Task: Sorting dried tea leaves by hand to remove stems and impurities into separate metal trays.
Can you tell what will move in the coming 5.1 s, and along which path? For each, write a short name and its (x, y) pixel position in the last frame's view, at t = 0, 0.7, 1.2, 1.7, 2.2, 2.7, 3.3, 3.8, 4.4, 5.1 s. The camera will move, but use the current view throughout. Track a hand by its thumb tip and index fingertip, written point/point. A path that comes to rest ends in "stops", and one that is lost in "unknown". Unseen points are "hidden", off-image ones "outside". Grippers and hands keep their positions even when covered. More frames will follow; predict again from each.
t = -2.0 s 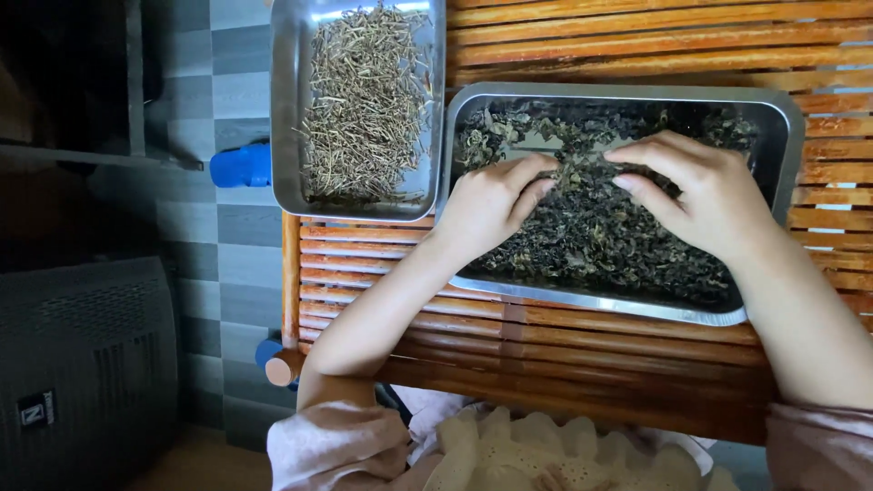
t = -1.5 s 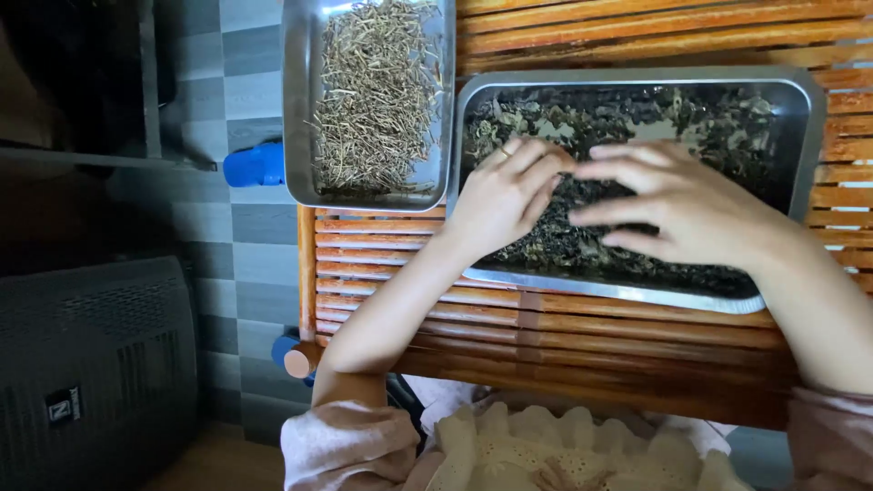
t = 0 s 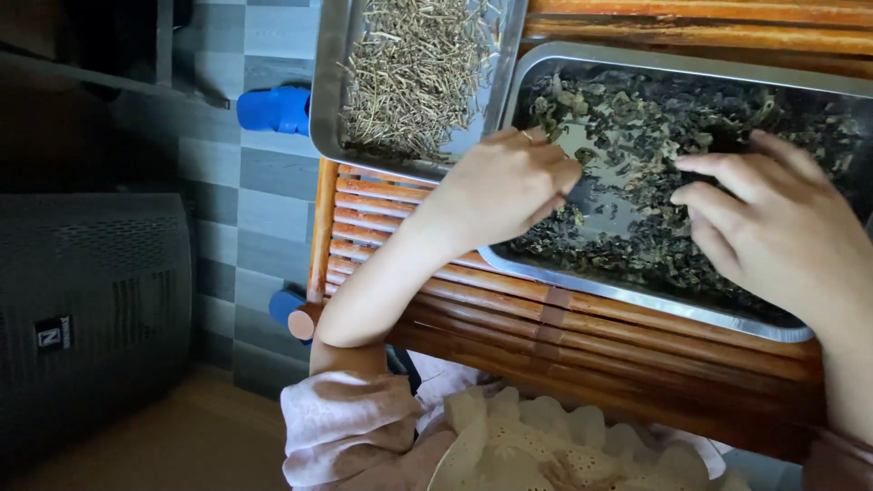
handful of dried tea leaves: hidden hidden hidden hidden hidden hidden hidden hidden (813, 179) (657, 187)
left hand: (562, 191)/(555, 198) (597, 131)/(595, 135) (579, 148)/(615, 156) (594, 142)/(621, 139) (587, 147)/(619, 141) (595, 172)/(600, 162) (604, 147)/(612, 147) (623, 159)/(628, 153) (650, 164)/(691, 146) (630, 134)/(715, 130)
right hand: (694, 218)/(682, 204) (733, 227)/(754, 177) (667, 212)/(680, 197) (668, 205)/(671, 190) (670, 205)/(670, 188) (668, 205)/(669, 186) (688, 196)/(686, 174) (680, 267)/(675, 163) (809, 154)/(795, 137) (683, 218)/(683, 165)

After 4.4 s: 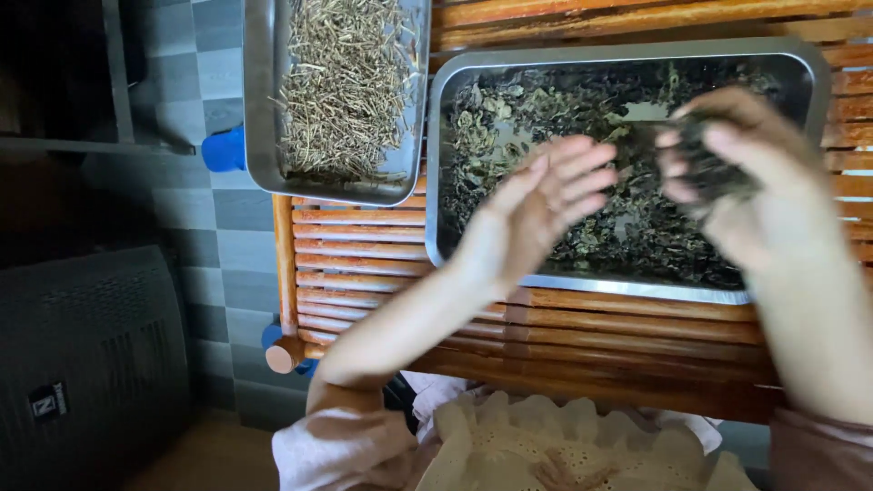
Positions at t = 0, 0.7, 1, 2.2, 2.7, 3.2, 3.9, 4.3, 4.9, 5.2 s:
handful of dried tea leaves: (709, 161) (576, 184) (574, 187) (578, 197) hidden hidden hidden hidden hidden hidden
small dried tea leaf piece: hidden hidden hidden (581, 214) (609, 192) (611, 183) (605, 190) (609, 186) (648, 170) (699, 152)
left hand: (556, 166)/(595, 143) (540, 137)/(621, 122) (550, 141)/(626, 125) (551, 152)/(624, 131) (587, 181)/(595, 113) (596, 192)/(603, 177) (593, 195)/(609, 190) (595, 195)/(596, 190) (554, 151)/(557, 138) (548, 148)/(557, 154)
right hand: (701, 138)/(687, 122) (603, 211)/(591, 162) (625, 182)/(615, 144) (577, 222)/(593, 199) (613, 191)/(619, 189) (622, 183)/(626, 187) (618, 187)/(620, 188) (624, 182)/(627, 187) (660, 171)/(660, 174) (704, 156)/(704, 149)

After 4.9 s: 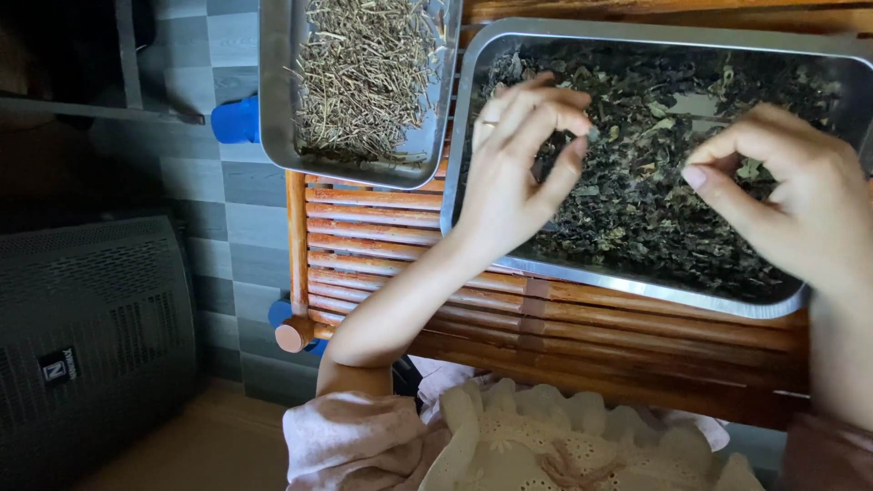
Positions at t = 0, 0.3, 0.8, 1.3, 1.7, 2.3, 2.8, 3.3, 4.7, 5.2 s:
small dried tea leaf piece: (682, 166) (738, 150) hidden hidden hidden hidden hidden hidden hidden hidden
left hand: (584, 144)/(589, 130) (579, 140)/(589, 147) (657, 279)/(687, 213) (597, 191)/(590, 135) (528, 150)/(542, 118) (594, 241)/(603, 186) (553, 181)/(519, 111) (482, 129)/(481, 93) (486, 177)/(501, 158) (517, 176)/(509, 144)
right hand: (695, 168)/(694, 171) (743, 154)/(743, 146) (712, 163)/(710, 138) (719, 158)/(704, 143) (676, 230)/(680, 140) (679, 194)/(665, 149) (699, 168)/(697, 136) (700, 171)/(691, 143) (711, 164)/(711, 118) unknown

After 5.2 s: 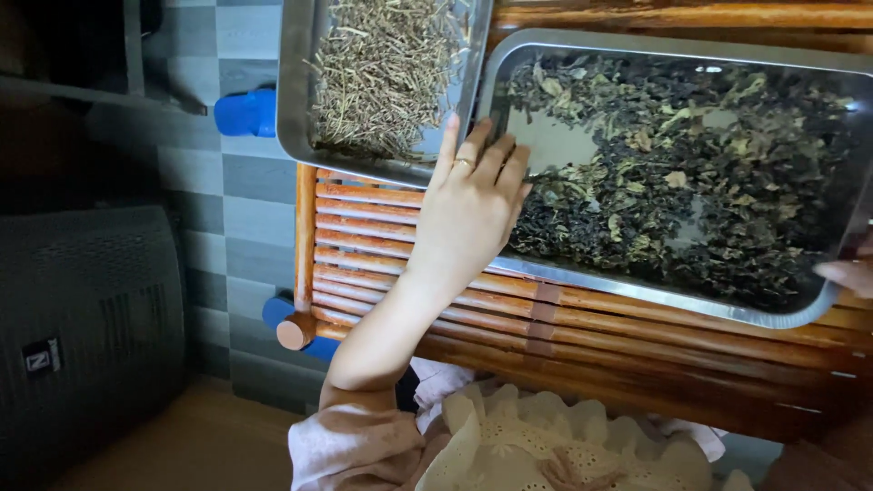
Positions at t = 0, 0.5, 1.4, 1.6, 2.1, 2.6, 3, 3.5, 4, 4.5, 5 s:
large metal tray of tea leaves: (679, 175) (701, 153) (697, 168) (695, 174) (690, 178) (700, 177) stops
left hand: (531, 182)/(525, 149) (565, 250)/(587, 244) (537, 203)/(569, 218) (524, 201)/(567, 214) (526, 199)/(564, 215) (601, 274)/(604, 277) (634, 87)/(687, 70) (523, 178)/(553, 177) (525, 178)/(539, 163) (550, 193)/(541, 151) (565, 168)/(548, 122)

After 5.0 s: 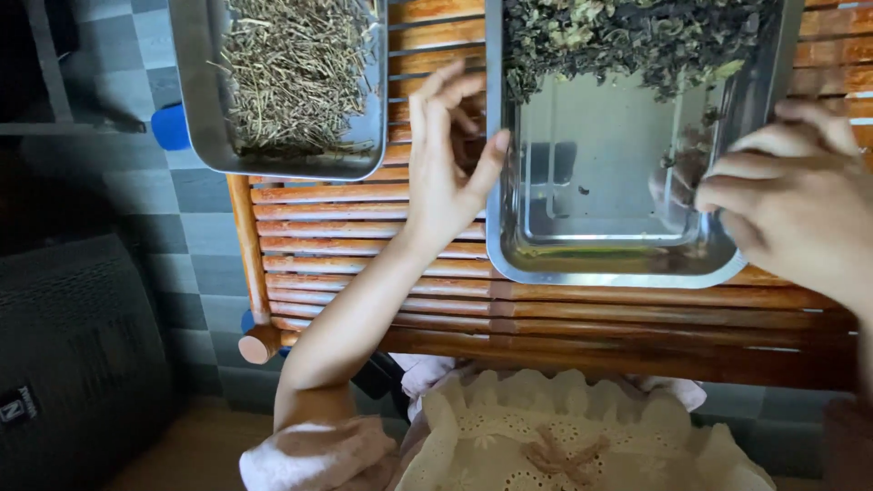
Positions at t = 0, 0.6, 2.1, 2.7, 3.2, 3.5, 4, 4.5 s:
small tea stem: hidden hidden hidden (589, 138) (598, 157) (598, 160) (394, 64) hidden
left hand: (505, 133)/(479, 86) (498, 103)/(489, 66) (496, 136)/(529, 119) (579, 139)/(581, 109) (599, 166)/(588, 156) (588, 163)/(597, 158) (390, 69)/(391, 64) (394, 76)/(404, 39)
right hand: (732, 200)/(705, 202) (699, 192)/(648, 171) (626, 141)/(588, 106) (599, 148)/(603, 135) (602, 163)/(602, 158) (608, 170)/(599, 161) (675, 84)/(663, 65) (606, 140)/(596, 138)

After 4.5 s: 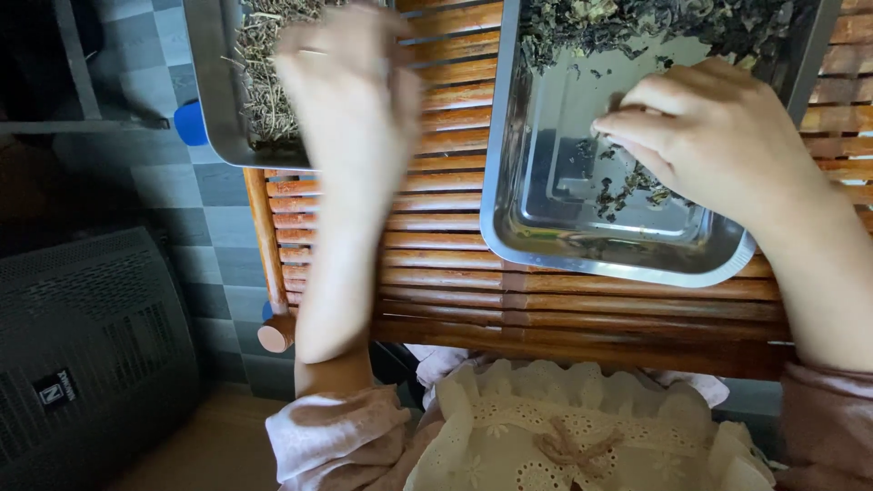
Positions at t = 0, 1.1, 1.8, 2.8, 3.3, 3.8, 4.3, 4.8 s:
left hand: (394, 70)/(403, 31) (576, 170)/(575, 174) (572, 178)/(586, 172) (488, 121)/(534, 101) (550, 155)/(547, 177) (555, 146)/(536, 172) (516, 117)/(549, 83) (532, 118)/(551, 75)
right hand: (615, 130)/(604, 128) (625, 166)/(634, 156) (681, 76)/(656, 62) (666, 111)/(606, 78) (667, 107)/(606, 98) (666, 112)/(602, 98) (688, 96)/(631, 78) (716, 67)/(663, 58)

